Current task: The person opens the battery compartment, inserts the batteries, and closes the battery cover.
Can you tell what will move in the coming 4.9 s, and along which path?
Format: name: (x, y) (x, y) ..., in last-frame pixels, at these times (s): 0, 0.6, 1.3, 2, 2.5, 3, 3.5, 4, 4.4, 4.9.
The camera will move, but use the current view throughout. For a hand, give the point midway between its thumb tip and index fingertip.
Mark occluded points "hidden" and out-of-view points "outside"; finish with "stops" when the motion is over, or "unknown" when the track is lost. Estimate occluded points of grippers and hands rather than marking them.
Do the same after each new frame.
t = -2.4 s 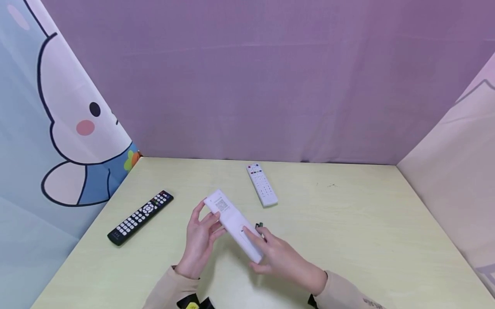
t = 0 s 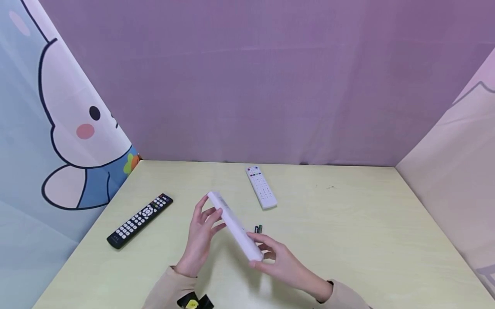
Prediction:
long white remote with colored buttons: (235, 227) (234, 226) (233, 235) hidden hidden (172, 234) (167, 234) (157, 235) stops
left hand: (213, 203) (215, 203) (215, 203) (206, 200) (204, 205) (196, 210) (190, 212) stops
right hand: (247, 249) (245, 251) (244, 254) (266, 252) (285, 243) (298, 241) (305, 239) stops

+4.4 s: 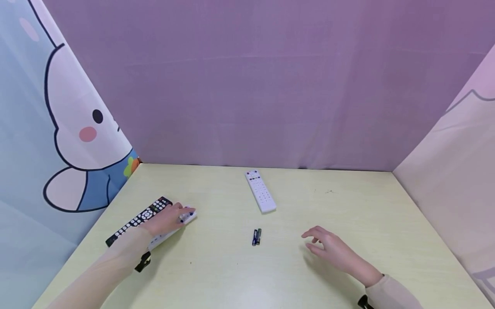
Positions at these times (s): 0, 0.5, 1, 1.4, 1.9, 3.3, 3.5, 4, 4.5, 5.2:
shorter white remote: (261, 191) (261, 191) (261, 191) (261, 191) (261, 191) (261, 191) (261, 191) (259, 189) (252, 190) (249, 195)
left hand: (188, 218) (188, 218) (189, 217) (194, 211) (214, 202) (269, 202) (272, 204) (271, 207) (259, 211) (250, 201)

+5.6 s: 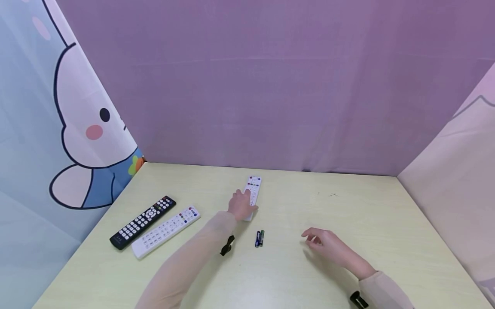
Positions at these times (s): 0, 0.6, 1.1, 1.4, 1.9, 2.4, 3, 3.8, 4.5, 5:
shorter white remote: (252, 197) (250, 196) (252, 194) (253, 190) (253, 188) (251, 189) (246, 194) (242, 199) (244, 201) (244, 204)
left hand: (252, 202) (249, 199) (250, 195) (250, 192) (249, 191) (247, 194) (243, 198) (240, 201) (243, 202) (233, 186)
right hand: (303, 240) (303, 240) (303, 239) (302, 239) (299, 240) (294, 244) (286, 242) (270, 233) (263, 233) (265, 236)

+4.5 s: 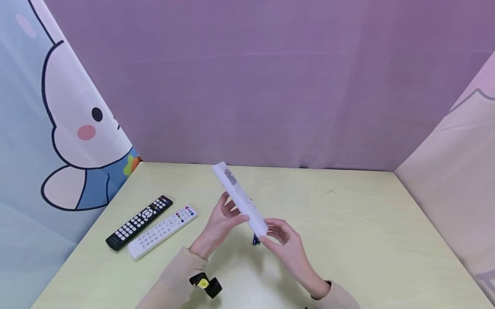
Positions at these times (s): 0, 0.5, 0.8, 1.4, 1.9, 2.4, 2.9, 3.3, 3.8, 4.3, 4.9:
shorter white remote: (241, 199) (241, 202) (241, 203) (239, 204) (242, 206) (243, 207) (245, 210) (247, 211) (249, 213) stops
white battery cover: (258, 225) (258, 225) (258, 226) (256, 226) (258, 227) (259, 226) (260, 231) (261, 232) (263, 234) stops
left hand: (240, 201) (230, 185) (223, 179) (218, 179) (222, 183) (220, 186) (219, 186) (224, 188) (227, 190) (229, 192) (229, 193)

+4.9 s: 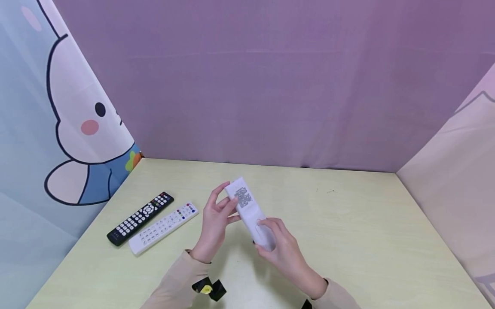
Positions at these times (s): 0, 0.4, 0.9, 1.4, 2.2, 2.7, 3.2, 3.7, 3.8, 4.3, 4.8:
shorter white remote: (252, 215) (250, 214) (248, 214) (247, 214) (242, 218) (237, 219) (232, 220) (229, 220) stops
white battery cover: (265, 235) (266, 235) (268, 233) (271, 232) (280, 221) (284, 224) (286, 230) (286, 233) stops
left hand: (231, 191) (228, 192) (225, 191) (224, 192) (217, 194) (212, 195) (207, 196) (203, 197) stops
right hand: (257, 236) (257, 234) (262, 231) (262, 229) (277, 221) (281, 225) (283, 232) (284, 235) stops

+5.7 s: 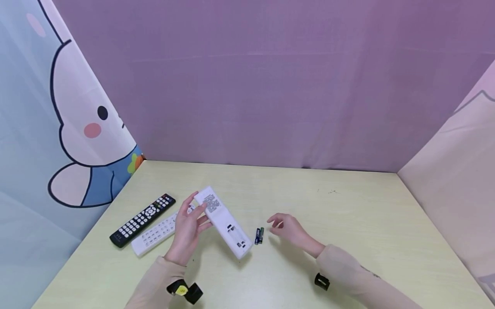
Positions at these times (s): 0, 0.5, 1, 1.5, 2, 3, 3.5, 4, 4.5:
green and black battery: (261, 235) (261, 235) (261, 236) (264, 236) (267, 233) (265, 227) (263, 223) (260, 222) (254, 226)
right hand: (268, 227) (261, 229) (259, 232) (259, 234) (260, 233) (261, 224) (260, 220) (258, 219) (252, 222)

